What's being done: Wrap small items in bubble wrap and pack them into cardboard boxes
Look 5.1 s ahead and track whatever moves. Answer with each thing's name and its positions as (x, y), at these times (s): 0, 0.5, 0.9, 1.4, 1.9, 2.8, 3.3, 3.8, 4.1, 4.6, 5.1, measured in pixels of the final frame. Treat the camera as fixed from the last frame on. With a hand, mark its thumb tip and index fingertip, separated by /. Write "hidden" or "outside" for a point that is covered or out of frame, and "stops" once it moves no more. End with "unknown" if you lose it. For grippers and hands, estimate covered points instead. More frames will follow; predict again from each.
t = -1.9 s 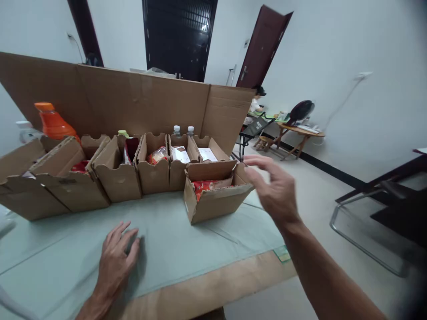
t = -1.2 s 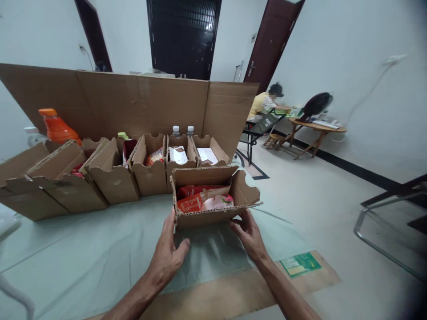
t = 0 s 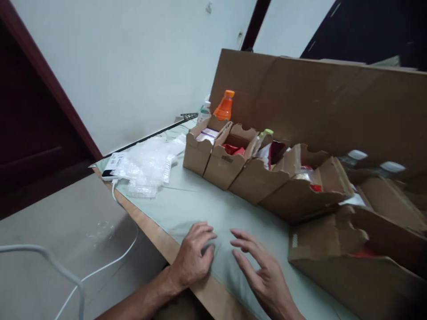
small bubble wrap sheet: hidden (147, 159) (147, 155) (187, 237) (257, 263) (253, 261) (247, 253) (250, 271) (249, 265) (251, 276) (255, 308)
left hand: (209, 247)/(219, 238) (212, 251)/(220, 236) (215, 246)/(215, 227) (176, 212)/(179, 206) (227, 236)/(213, 208) (235, 273)/(229, 251) (230, 264)/(232, 243) (231, 275)/(241, 259) (236, 268)/(242, 250) (237, 264)/(240, 248) (255, 294)/(234, 249)
right hand: (236, 251)/(230, 246) (158, 170)/(151, 171) (154, 156)/(148, 157) (223, 265)/(207, 256) (275, 310)/(265, 305) (277, 311)/(273, 309) (255, 293)/(244, 279) (269, 303)/(260, 284) (254, 304)/(246, 283) (263, 301)/(258, 279) outside/(269, 311)

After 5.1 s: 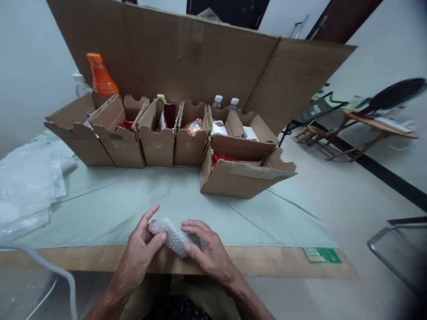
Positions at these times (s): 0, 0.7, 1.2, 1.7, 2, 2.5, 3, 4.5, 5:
cardboard box with red snack packets: (242, 169) (246, 170) (248, 174) (250, 175) (251, 174) (252, 167) (253, 187) (301, 223) (298, 159)
small bubble wrap sheet: (170, 236) (328, 176) (245, 160) (220, 172) (221, 172) hidden hidden hidden hidden
left hand: (167, 228)/(157, 207) (224, 179)/(231, 173) (219, 191)/(228, 187) (219, 191)/(229, 187) (220, 191)/(229, 185) (217, 186)/(205, 163) (217, 210)/(210, 189) (215, 217)/(212, 200) (213, 224)/(221, 211)
right hand: (186, 246)/(181, 230) (334, 186)/(336, 174) (262, 159)/(247, 155) (226, 172)/(216, 173) (226, 173)/(219, 172) (322, 183)/(320, 178) (268, 214)/(269, 218) (308, 252)/(321, 239) (284, 174)/(329, 171)

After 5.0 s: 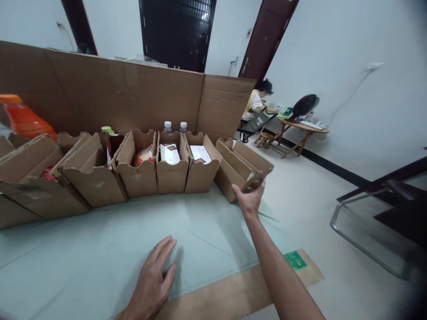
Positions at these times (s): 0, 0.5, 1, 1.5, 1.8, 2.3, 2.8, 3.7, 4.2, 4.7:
cardboard box with red snack packets: (240, 169) (234, 167) (232, 162) stops
cardboard box with white carton: (201, 163) (201, 163) (201, 163) (207, 174) (233, 228) (247, 243) (168, 196) (174, 195) (180, 184) (180, 184)
left hand: (170, 262)/(176, 243) (172, 266)/(180, 249) (171, 265)/(179, 250) (167, 259)/(174, 248) (162, 256)/(167, 241) (194, 251)/(187, 218) (132, 231)/(122, 210) (127, 232)/(128, 214) (103, 250)/(105, 227) outside/(6, 306)
right hand: (233, 184)/(265, 175) (223, 184)/(252, 174) (218, 182)/(225, 166) (212, 188)/(207, 186) (277, 276)/(268, 261) (264, 293)/(268, 269) (188, 214)/(190, 199) (128, 226)/(114, 191) (78, 213)/(73, 193) outside

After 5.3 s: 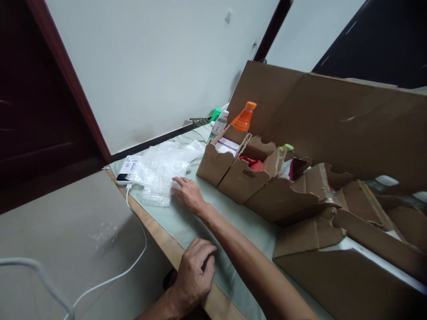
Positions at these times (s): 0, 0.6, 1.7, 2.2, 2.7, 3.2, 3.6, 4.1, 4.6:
medium bubble wrap sheet: (170, 172) (202, 259) (254, 280) (249, 268) (227, 255) (191, 261) (189, 251) (192, 250) (194, 251)
loose bubble wrap sheet: hidden hidden hidden hidden hidden (170, 171) (167, 167) (162, 161) (185, 144)
left hand: (210, 256)/(221, 253) (186, 216)/(192, 211) (232, 291)/(232, 264) (229, 273)/(232, 250) (215, 260)/(202, 231) (188, 240)/(186, 221) (187, 233)/(191, 228) (188, 235)/(193, 229) (188, 236)/(194, 230)
right hand: (176, 194)/(170, 190) (241, 290)/(232, 294) (276, 319)/(266, 309) (254, 318)/(250, 296) (237, 291)/(230, 284) (197, 199)/(194, 198) (179, 173)/(179, 174) (180, 161)/(178, 158) (199, 144)/(192, 143)

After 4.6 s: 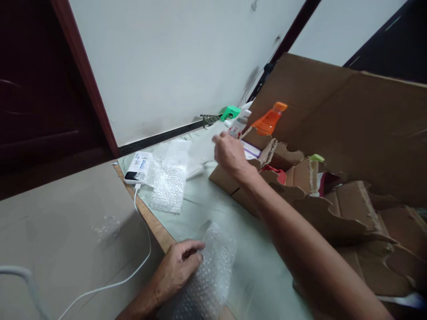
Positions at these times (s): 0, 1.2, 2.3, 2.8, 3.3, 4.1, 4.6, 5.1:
medium bubble wrap sheet: (208, 274) (206, 279) (202, 282) (180, 209) (188, 183) stops
long bubble wrap strip: (168, 180) (169, 182) (196, 166) (256, 236) outside outside outside outside
loose bubble wrap sheet: (204, 147) (210, 164) stops
left hand: (203, 256)/(207, 246) (202, 257)/(207, 246) (206, 261)/(214, 249) (177, 190)/(176, 177) (194, 179)/(189, 160) (247, 280)/(247, 259) outside/(206, 267) outside
right hand: (219, 148)/(211, 145) (183, 192)/(185, 195) (203, 169)/(195, 173) unknown

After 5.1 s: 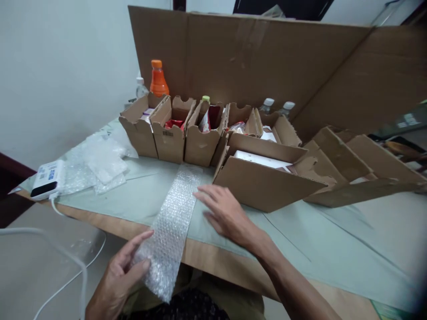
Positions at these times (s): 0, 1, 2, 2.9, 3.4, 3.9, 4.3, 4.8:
cardboard box with white carton: (267, 174) (267, 174) (267, 174) (267, 174) (267, 174) (267, 174) (267, 174) (259, 181)
long bubble wrap strip: (171, 227) (180, 205) (175, 203) (178, 210) (171, 210) (206, 228) (289, 150) (239, 151)
left hand: (152, 254)/(150, 233) (163, 222)/(161, 227) (164, 224)/(164, 210) (166, 218)/(171, 206) (163, 220)/(156, 204) (198, 223)/(189, 202) (226, 187)/(211, 166) (224, 200)/(217, 176)
right hand: (204, 209)/(189, 195) (184, 251)/(178, 232) (185, 231)/(175, 225) (190, 224)/(185, 210) (183, 214)/(175, 206) (218, 238)/(213, 231) (311, 154)/(298, 147) (244, 146)/(242, 151)

